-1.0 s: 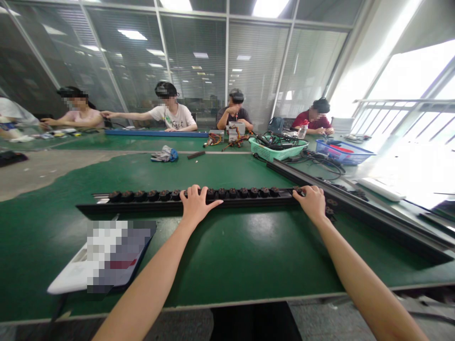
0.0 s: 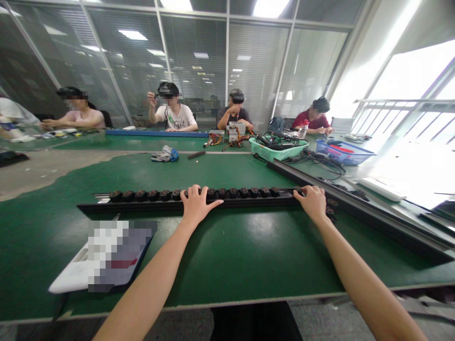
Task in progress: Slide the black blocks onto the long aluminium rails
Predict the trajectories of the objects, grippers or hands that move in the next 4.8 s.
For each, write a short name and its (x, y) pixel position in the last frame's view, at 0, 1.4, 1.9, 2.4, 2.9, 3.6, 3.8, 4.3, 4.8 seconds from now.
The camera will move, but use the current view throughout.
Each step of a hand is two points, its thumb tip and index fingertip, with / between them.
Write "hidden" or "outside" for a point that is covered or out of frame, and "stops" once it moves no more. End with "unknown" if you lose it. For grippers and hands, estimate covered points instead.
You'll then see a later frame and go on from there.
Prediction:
black socket block: (302, 192) (304, 192) (304, 192) (306, 193) (308, 193) (308, 192) stops
right hand: (295, 191)/(300, 192) (297, 191)/(302, 192) (297, 191)/(301, 192) (299, 191)/(304, 192) (301, 191)/(305, 191) (302, 191)/(307, 191) (302, 191)/(307, 191) (303, 190)/(308, 191) (306, 190)/(311, 192)

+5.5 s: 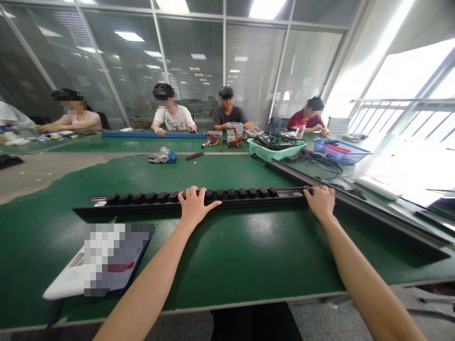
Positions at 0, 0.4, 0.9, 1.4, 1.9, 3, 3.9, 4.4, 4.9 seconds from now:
black socket block: (312, 191) (313, 191) (315, 191) (316, 192) (317, 193) (327, 198) (324, 201) stops
right hand: (306, 190)/(310, 191) (309, 190)/(313, 191) (310, 190)/(315, 191) (311, 190)/(317, 191) (313, 190)/(318, 191) (318, 195)/(329, 194) (298, 189)/(298, 182) (271, 195)/(264, 188) (272, 193)/(264, 190)

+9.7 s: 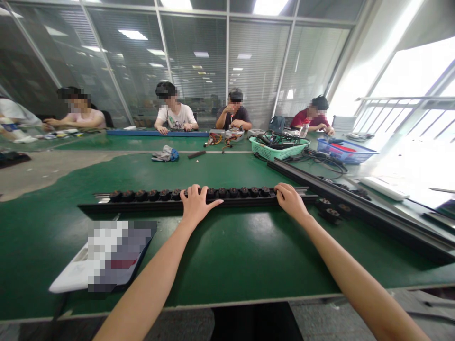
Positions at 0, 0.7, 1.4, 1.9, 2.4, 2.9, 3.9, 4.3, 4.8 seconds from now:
black socket block: (280, 192) (282, 192) (284, 192) (285, 191) (287, 192) stops

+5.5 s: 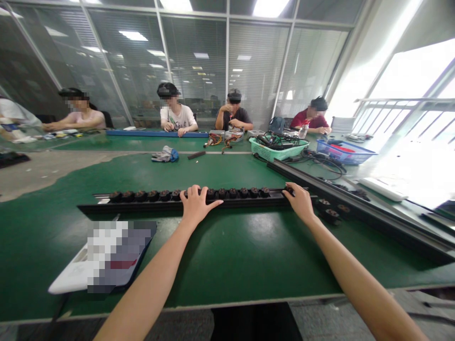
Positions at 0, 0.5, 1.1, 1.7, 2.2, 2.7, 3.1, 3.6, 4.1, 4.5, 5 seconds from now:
black socket block: (291, 191) (292, 192) (293, 192) (294, 192) (295, 192) (295, 191) (296, 191) (297, 191) (298, 191) stops
right hand: (284, 190)/(284, 184) (285, 189)/(289, 190) (286, 189)/(288, 190) (287, 189)/(290, 189) (288, 189)/(291, 190) (289, 190)/(292, 190) (289, 189)/(293, 190) stops

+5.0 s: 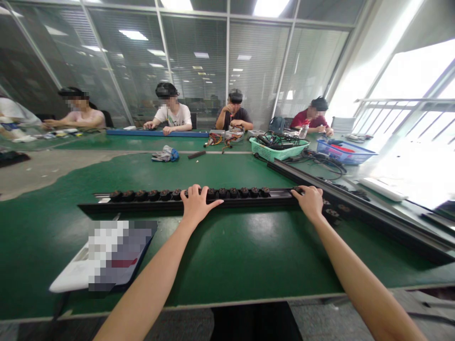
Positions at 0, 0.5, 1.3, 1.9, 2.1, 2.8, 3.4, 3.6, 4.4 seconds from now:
right hand: (293, 188)/(296, 190) (294, 189)/(297, 189) (295, 189)/(299, 189) (296, 189)/(300, 189) (297, 189)/(301, 189) (298, 189)/(303, 189) (300, 189)/(304, 189) stops

